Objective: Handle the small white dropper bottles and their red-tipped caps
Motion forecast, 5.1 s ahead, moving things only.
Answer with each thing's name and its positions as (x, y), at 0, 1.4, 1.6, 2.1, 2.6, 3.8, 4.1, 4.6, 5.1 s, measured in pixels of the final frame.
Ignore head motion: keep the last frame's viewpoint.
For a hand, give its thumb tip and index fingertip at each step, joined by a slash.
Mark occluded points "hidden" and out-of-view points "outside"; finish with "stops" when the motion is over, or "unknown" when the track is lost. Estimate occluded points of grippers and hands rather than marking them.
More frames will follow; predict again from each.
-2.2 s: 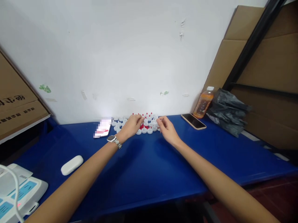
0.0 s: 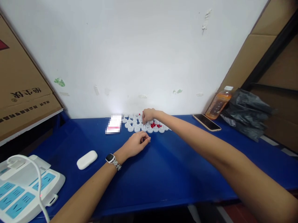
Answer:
right hand: (145, 125)/(144, 122) (151, 118)/(151, 119) (150, 118)/(150, 118) (147, 116)/(147, 116) (146, 116)/(145, 116) (149, 118)/(148, 119) (150, 119)/(149, 119) (153, 116)/(152, 117) (151, 119)/(153, 122)

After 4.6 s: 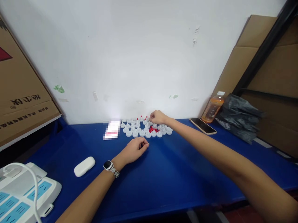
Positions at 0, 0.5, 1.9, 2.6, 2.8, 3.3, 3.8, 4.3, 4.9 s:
white nozzle cap: hidden hidden (157, 114) (162, 136) (165, 145) (167, 135) (169, 127) (163, 130) (157, 132)
left hand: (149, 144)/(148, 148) (149, 144)/(148, 148) (152, 131)/(150, 137) (162, 146)/(161, 147) (162, 144)/(161, 145) (163, 139)/(161, 146) (158, 121)/(154, 125) (159, 135)/(158, 139) (162, 134)/(159, 132)
right hand: (151, 120)/(150, 121) (149, 124)/(151, 127) (159, 113)/(159, 114) (159, 130)/(156, 133) (160, 129)/(158, 132) (163, 132)/(160, 123) (170, 123)/(166, 125) (164, 127)/(162, 132) (158, 128)/(158, 131)

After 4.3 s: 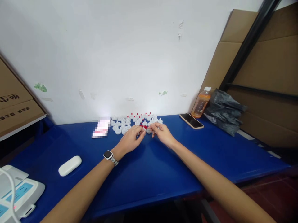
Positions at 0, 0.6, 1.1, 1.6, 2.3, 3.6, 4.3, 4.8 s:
white nozzle cap: (150, 127) (143, 129) (146, 119) (144, 124) (144, 124) (144, 124) hidden hidden
white nozzle cap: hidden hidden hidden hidden hidden (143, 116) (149, 138) (154, 129)
left hand: (145, 132)/(145, 136) (148, 131)/(146, 129) (147, 135)/(145, 141) (146, 135)/(144, 140) (145, 135)/(144, 140) (138, 132)/(139, 135) (144, 134)/(144, 135) (146, 138)/(148, 140)
right hand: (150, 124)/(149, 129) (144, 125)/(145, 128) (147, 117)/(147, 118) (147, 120)/(146, 120) (143, 118)/(144, 117) (143, 111)/(143, 115) (144, 125)/(141, 129) (145, 125)/(141, 128)

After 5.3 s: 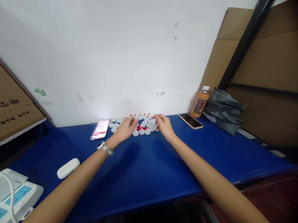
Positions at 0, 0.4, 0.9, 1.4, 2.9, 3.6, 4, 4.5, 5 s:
white nozzle cap: (155, 123) (152, 124) (139, 129) (138, 120) hidden hidden hidden hidden hidden
white nozzle cap: hidden hidden hidden hidden (145, 142) (151, 132) (154, 126) (153, 124) (141, 123)
left hand: (140, 120)/(135, 125) (140, 120)/(139, 122) (141, 130)/(141, 128) (132, 140)/(132, 142) (143, 138)/(145, 142) (148, 123)/(144, 134) (137, 122)/(131, 130) (144, 121)/(144, 124) (126, 138)/(126, 144)
right hand: (156, 115)/(152, 120) (152, 120)/(149, 123) (136, 125)/(135, 127) (139, 118)/(138, 119) (139, 130)/(140, 133) (146, 127)/(144, 124) (152, 126)/(149, 126) (152, 121)/(152, 122) (143, 121)/(143, 122)

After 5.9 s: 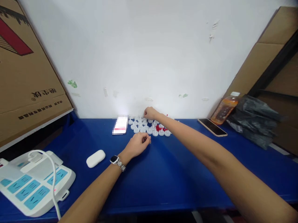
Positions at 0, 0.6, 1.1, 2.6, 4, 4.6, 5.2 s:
white nozzle cap: hidden (161, 128) (165, 131) (177, 126) (150, 120) hidden hidden
left hand: (151, 137)/(151, 143) (161, 136)/(156, 129) (171, 134)/(165, 131) (165, 121)/(162, 122) (153, 137)/(151, 142) (152, 135)/(150, 142) (163, 120)/(163, 124)
right hand: (145, 117)/(145, 117) (164, 125)/(164, 127) (168, 128)/(166, 129) (175, 122)/(174, 130) (150, 114)/(151, 115) (148, 114)/(149, 112) (170, 120)/(169, 123)

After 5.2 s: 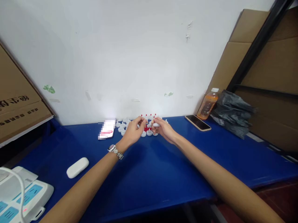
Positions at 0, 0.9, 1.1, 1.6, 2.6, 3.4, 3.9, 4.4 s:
white nozzle cap: (156, 125) (165, 124) (162, 123) (160, 122) (147, 118) hidden hidden hidden
white nozzle cap: hidden hidden hidden hidden hidden hidden (149, 115) (157, 133)
small red tip cap: hidden hidden hidden hidden hidden hidden (153, 112) (151, 126)
left hand: (146, 121)/(147, 125) (143, 120)/(142, 128) (151, 121)/(149, 124) (144, 128)/(143, 132) (149, 141)/(146, 145) (149, 141)/(146, 144) (145, 132)/(144, 138) (153, 132)/(154, 132)
right hand: (153, 120)/(153, 123) (164, 115)/(163, 120) (161, 117)/(160, 125) (159, 120)/(156, 125) (149, 118)/(147, 118) (146, 115)/(146, 115) (151, 111)/(150, 113) (153, 122)/(153, 126)

